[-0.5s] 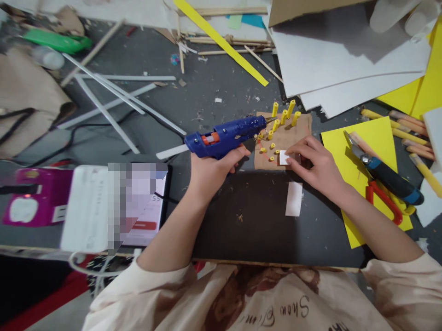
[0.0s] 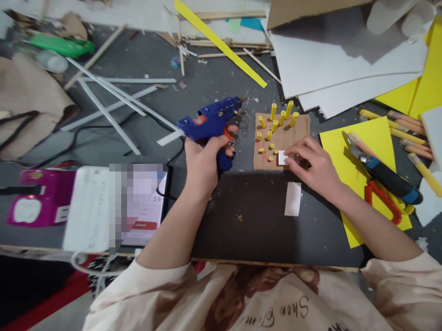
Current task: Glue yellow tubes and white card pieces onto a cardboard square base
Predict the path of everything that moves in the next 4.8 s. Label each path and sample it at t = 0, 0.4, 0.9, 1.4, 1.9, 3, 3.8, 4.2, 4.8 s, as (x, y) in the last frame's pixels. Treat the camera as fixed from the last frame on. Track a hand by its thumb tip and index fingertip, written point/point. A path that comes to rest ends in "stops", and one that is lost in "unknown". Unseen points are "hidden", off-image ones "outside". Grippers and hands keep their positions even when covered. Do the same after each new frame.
blue hot glue gun: (211, 120) (206, 104) (211, 105) stops
left hand: (229, 138)/(226, 132) (224, 130)/(217, 114) (231, 145)/(224, 122) (274, 172)/(287, 162) (275, 174)/(294, 160) (274, 174)/(295, 160) (275, 167)/(290, 163) (275, 164)/(289, 160) (275, 166)/(287, 159)
right hand: (287, 158)/(284, 159) (287, 158)/(285, 159) (291, 156)/(287, 156) (296, 156)/(299, 161) (295, 156)/(299, 161) (294, 156)/(297, 156) (292, 156)/(291, 155) stops

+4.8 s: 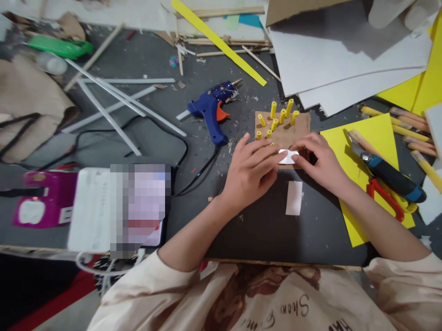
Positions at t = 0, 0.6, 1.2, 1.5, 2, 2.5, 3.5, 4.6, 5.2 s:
blue and black utility knife: (392, 176) (392, 176) (392, 176) (392, 176) (392, 176) (392, 176) (365, 185) (314, 186) (314, 185)
white card strip: (294, 198) (294, 198) (294, 198) (294, 198) (294, 198) (296, 192) (291, 191) (289, 186) (289, 186)
left hand: (276, 165)/(287, 157) (276, 163)/(287, 161) (276, 164)/(286, 163) (275, 164)/(287, 162) (279, 172)/(289, 164) (291, 218)/(304, 209) (282, 210)/(293, 205) (285, 206)/(294, 199) (286, 206)/(294, 199)
right hand: (291, 154)/(291, 154) (292, 153)/(290, 154) (292, 155)/(291, 149) (293, 155)/(292, 148) (293, 155)/(292, 149) (346, 151)/(337, 149) (353, 190)/(345, 165) (312, 190)/(315, 183) (312, 189)/(317, 185)

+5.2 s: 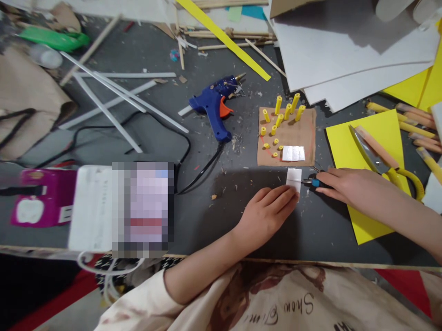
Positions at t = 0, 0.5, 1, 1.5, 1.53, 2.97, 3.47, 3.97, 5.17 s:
blue and black utility knife: (319, 183) (319, 183) (319, 183) (317, 184) (317, 184) (314, 185) (350, 174) (387, 162) (404, 165)
white card strip: (294, 184) (293, 184) (294, 184) (293, 185) (293, 185) (293, 185) (294, 185) (294, 187) (296, 194)
left hand: (290, 204)/(298, 197) (291, 204)/(298, 197) (290, 204)/(298, 197) (290, 204)/(298, 198) (290, 203)/(298, 198) (295, 205)/(299, 199) (296, 205)/(300, 199) (291, 203)/(298, 201) (231, 123)/(213, 87)
right hand: (316, 187)/(321, 183) (317, 187)/(320, 182) (316, 186)/(320, 182) (318, 186)/(323, 184) (318, 186)/(322, 184) (344, 193)/(327, 194) unknown

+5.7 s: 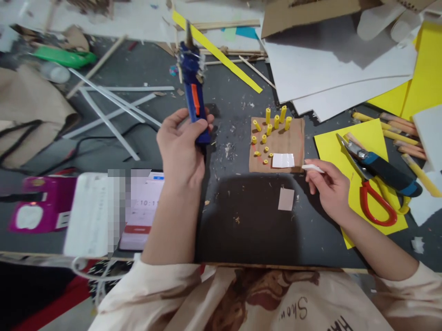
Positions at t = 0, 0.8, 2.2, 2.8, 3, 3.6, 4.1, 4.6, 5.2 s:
blue hot glue gun: (193, 83) (210, 130) (233, 156) (233, 156) (233, 154) (230, 151) (222, 148) stops
small white card square: (311, 168) (301, 151) (294, 153) (293, 155) (292, 156) (292, 157) (299, 154) (302, 152) (292, 150)
left hand: (212, 119)/(195, 113) (226, 162)/(227, 151) (247, 169)/(237, 175) (246, 169)/(237, 174) (245, 167)/(239, 169) (244, 164)/(234, 167) (240, 160)/(232, 164) (242, 162)/(230, 168) (243, 162)/(237, 168)
right hand: (308, 171)/(301, 164) (290, 159)/(300, 144) (287, 164)/(286, 142) (286, 164)/(284, 146) (286, 165)/(283, 146) (286, 165)/(282, 146) (292, 160)/(290, 146) (303, 156)/(294, 136) (290, 161)/(294, 144)

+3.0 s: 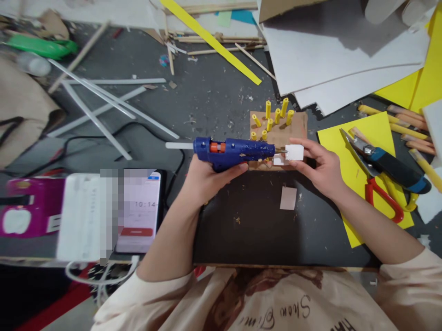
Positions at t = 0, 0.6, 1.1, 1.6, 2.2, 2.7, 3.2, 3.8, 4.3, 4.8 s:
blue hot glue gun: (231, 152) (228, 149) (220, 145) (222, 146) (221, 148) (236, 155) (243, 158) (241, 156) (238, 153) (236, 152)
small white card square: (295, 153) (294, 154) (302, 150) (305, 149) (295, 146) (293, 148) (289, 150) (289, 152) stops
left hand: (245, 165)/(239, 167) (244, 162)/(233, 165) (239, 157)/(231, 162) (241, 159)/(229, 166) (242, 160)/(237, 166) (252, 168)/(247, 170) (255, 169)/(250, 171) (253, 168)/(238, 180) (252, 166)/(241, 174) (249, 165)/(236, 176)
right hand: (288, 162)/(285, 142) (288, 163)/(284, 142) (294, 157)/(292, 142) (306, 152)/(297, 131) (292, 158)/(297, 140) (293, 157)/(291, 139) (290, 160)/(285, 140) (290, 159)/(285, 142) stops

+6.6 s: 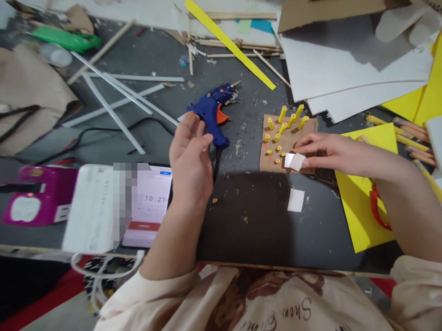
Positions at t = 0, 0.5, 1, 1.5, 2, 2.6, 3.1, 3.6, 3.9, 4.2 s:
small white card square: (297, 162) (294, 162) (295, 161) (294, 162) (296, 162) (295, 161) (289, 160) (286, 159) stops
left hand: (211, 134)/(193, 115) (212, 132)/(197, 113) (214, 134)/(197, 115) (199, 141)/(158, 109) (232, 157)/(197, 125) (236, 151)/(202, 117) (237, 153)/(212, 118) (239, 153)/(221, 120) (239, 152)/(224, 120) (250, 159)/(260, 148)
right hand: (298, 163)/(297, 170) (298, 156)/(298, 164) (296, 179)/(302, 146) (295, 170)/(301, 158) (301, 169)/(303, 159) (299, 166)/(293, 156) (291, 163)/(285, 161) (285, 165)/(283, 158) (283, 162)/(282, 155) (293, 159)/(293, 149)

